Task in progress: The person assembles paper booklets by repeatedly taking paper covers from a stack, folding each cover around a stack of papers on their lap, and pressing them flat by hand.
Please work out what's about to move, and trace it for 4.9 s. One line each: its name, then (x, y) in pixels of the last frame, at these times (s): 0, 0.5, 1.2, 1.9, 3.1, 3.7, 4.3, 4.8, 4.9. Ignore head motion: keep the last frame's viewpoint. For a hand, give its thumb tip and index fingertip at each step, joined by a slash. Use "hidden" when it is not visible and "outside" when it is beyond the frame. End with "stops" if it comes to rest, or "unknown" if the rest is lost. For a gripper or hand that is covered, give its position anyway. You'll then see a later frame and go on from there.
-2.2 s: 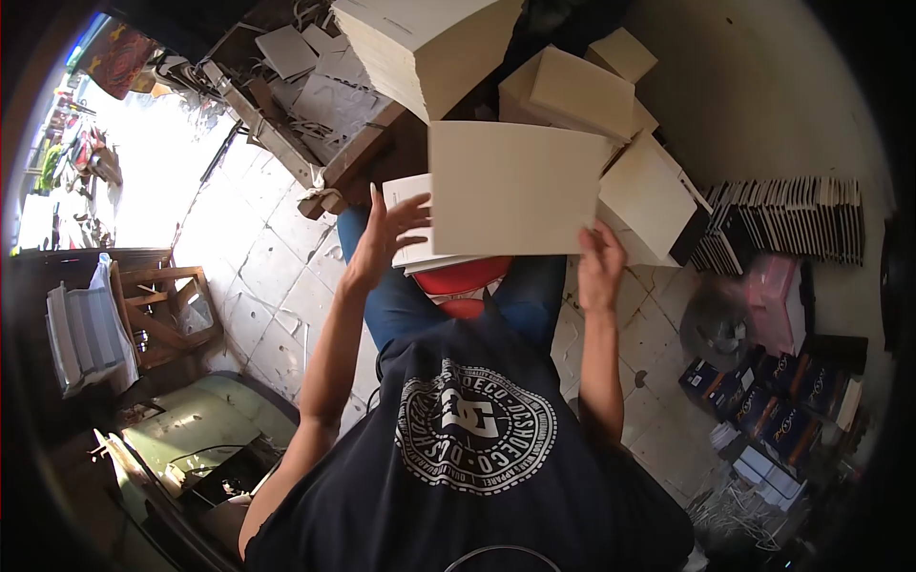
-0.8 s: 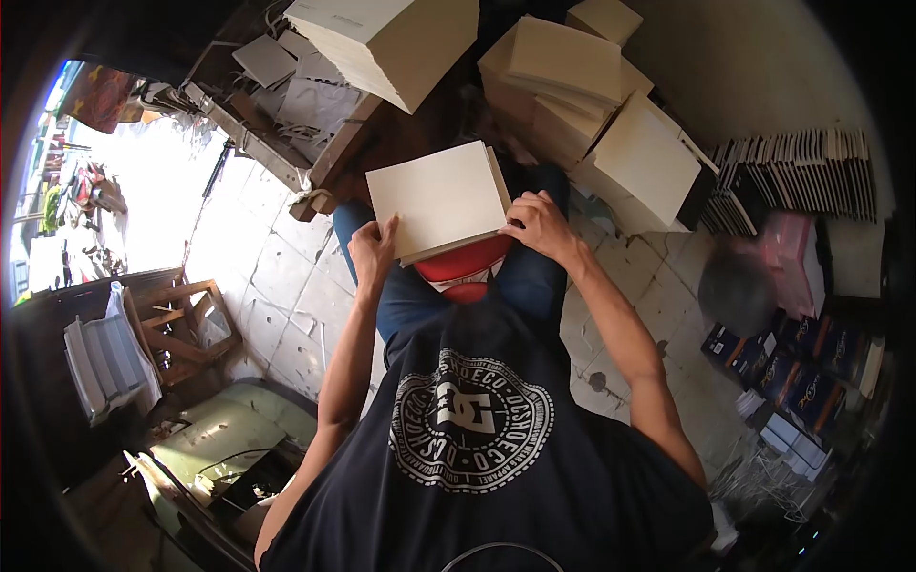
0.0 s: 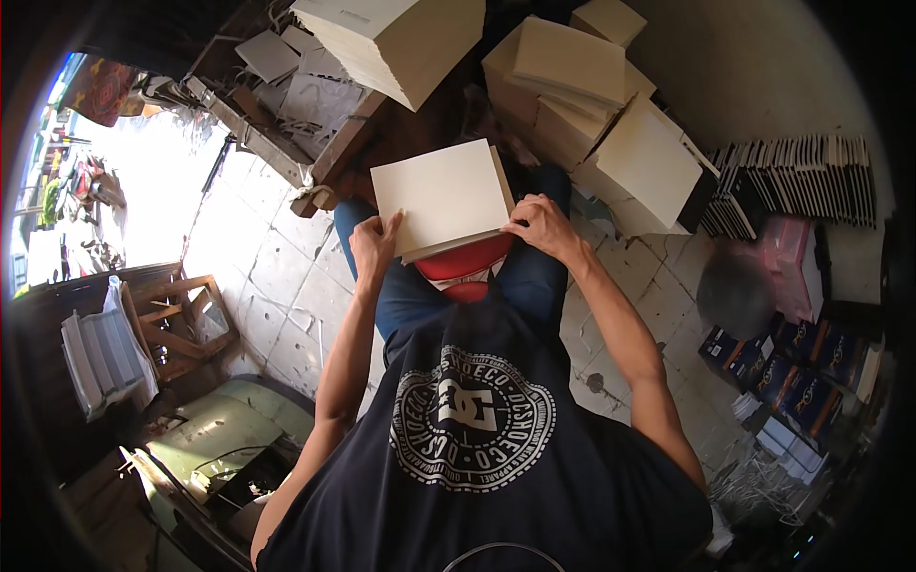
cream paper booklet: (458, 242) (457, 242) (452, 244) (452, 244) (453, 243) (477, 236) (439, 199) (618, 7) (613, 17)
left hand: (400, 214)/(386, 237) (399, 214)/(388, 234) (389, 257)/(385, 251) (391, 256)/(387, 252) (387, 243)/(387, 264) (394, 245)/(399, 266) (392, 236)/(393, 267) outside/(148, 559) unknown
right hand: (504, 230)/(515, 223) (500, 228)/(516, 221) (499, 230)/(516, 223) (499, 231)/(517, 223) (499, 228)/(513, 220) (406, 292)/(404, 237) (439, 237)/(438, 198) (614, 37)/(608, 4) (605, 55)/(591, 21)

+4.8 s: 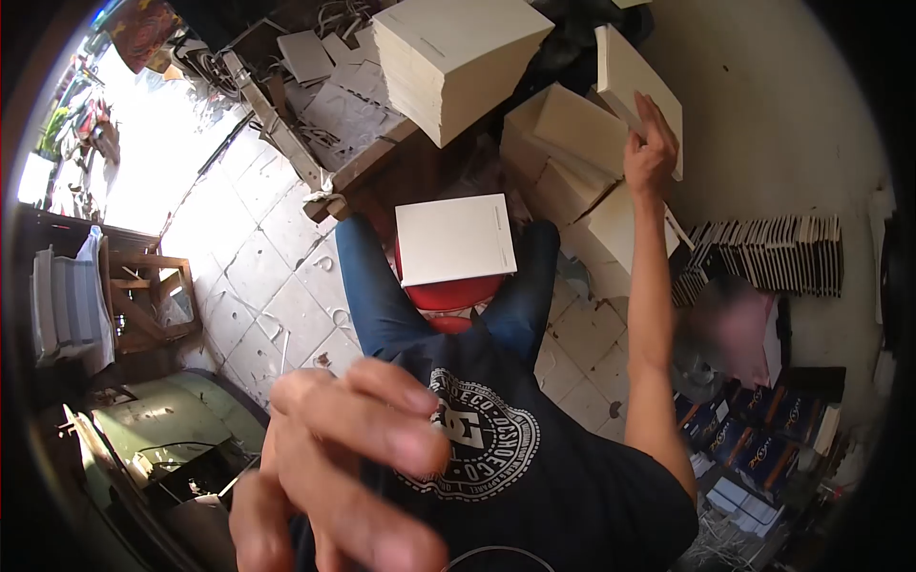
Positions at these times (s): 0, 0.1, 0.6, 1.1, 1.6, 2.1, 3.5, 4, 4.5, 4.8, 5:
cream paper booklet: (640, 94) (630, 100) (589, 132) stops
cream paper cover sheet: hidden hidden (636, 229) (641, 234) (588, 290) (468, 306) (457, 238) stops
right hand: (634, 122)/(637, 94) (619, 132)/(615, 102) (644, 233)/(683, 235) (653, 246)/(686, 251) (631, 289)/(628, 275) (538, 281)/(533, 282) (506, 256)/(506, 254) stops

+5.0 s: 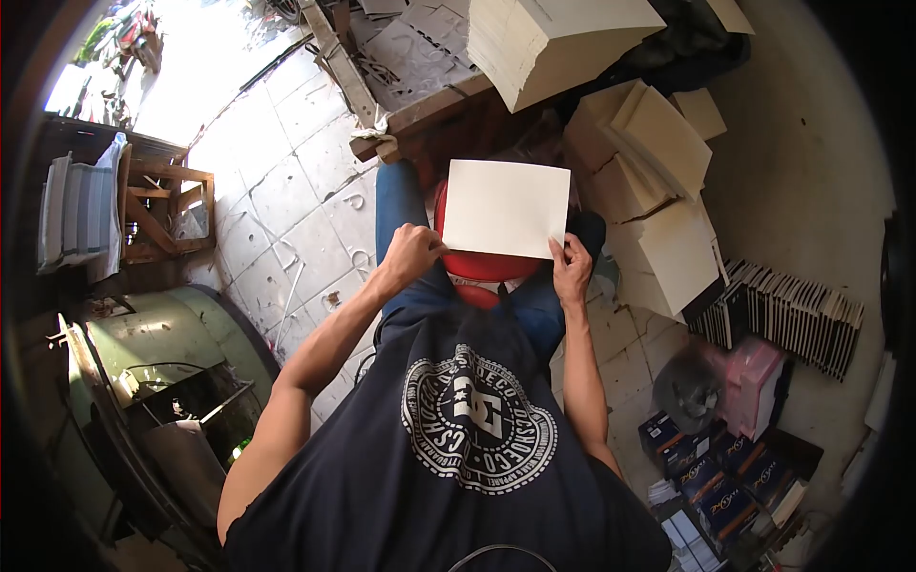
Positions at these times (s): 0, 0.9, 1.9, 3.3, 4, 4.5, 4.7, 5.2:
left hand: (447, 250)/(438, 247) (451, 242)/(440, 251) (450, 242)/(441, 251) (451, 233)/(451, 231) (449, 207)/(432, 215) (430, 229)/(416, 211) (519, 257)/(524, 231) (554, 273)/(554, 269)
right hand: (552, 240)/(555, 239) (552, 240)/(560, 251) (550, 242)/(562, 250) (494, 241)/(498, 221) (642, 281)/(647, 274) (700, 267)/(717, 277) stops

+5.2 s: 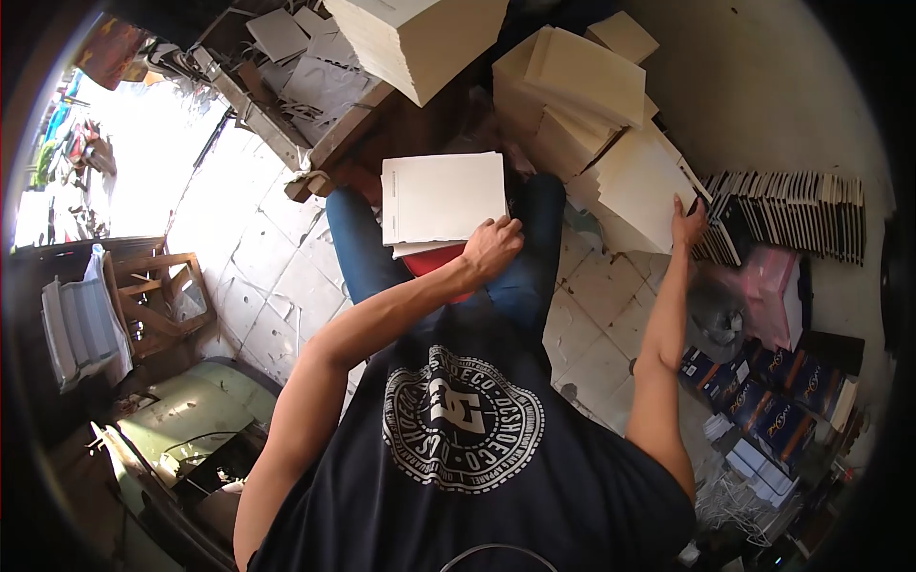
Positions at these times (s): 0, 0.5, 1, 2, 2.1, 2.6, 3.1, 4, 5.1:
cream paper cover sheet: (647, 183) (645, 185) (645, 185) (645, 185) (645, 185) (645, 185) (656, 187) (542, 271) (676, 229)
left hand: (510, 247)/(510, 244) (500, 202)/(476, 168) (502, 200)/(483, 169) (485, 193)/(479, 174) (485, 194)/(479, 174) (485, 192)/(478, 173) (373, 175)/(370, 163) (603, 269)/(624, 233) (284, 93)/(246, 88)
right hand: (675, 194)/(700, 198) (510, 249)/(515, 235) (511, 239)/(515, 235) (507, 243)/(511, 237) (510, 242)/(510, 237) (568, 254)/(565, 265) (686, 210)/(712, 221) (633, 251)/(626, 243) (708, 309)/(693, 307)

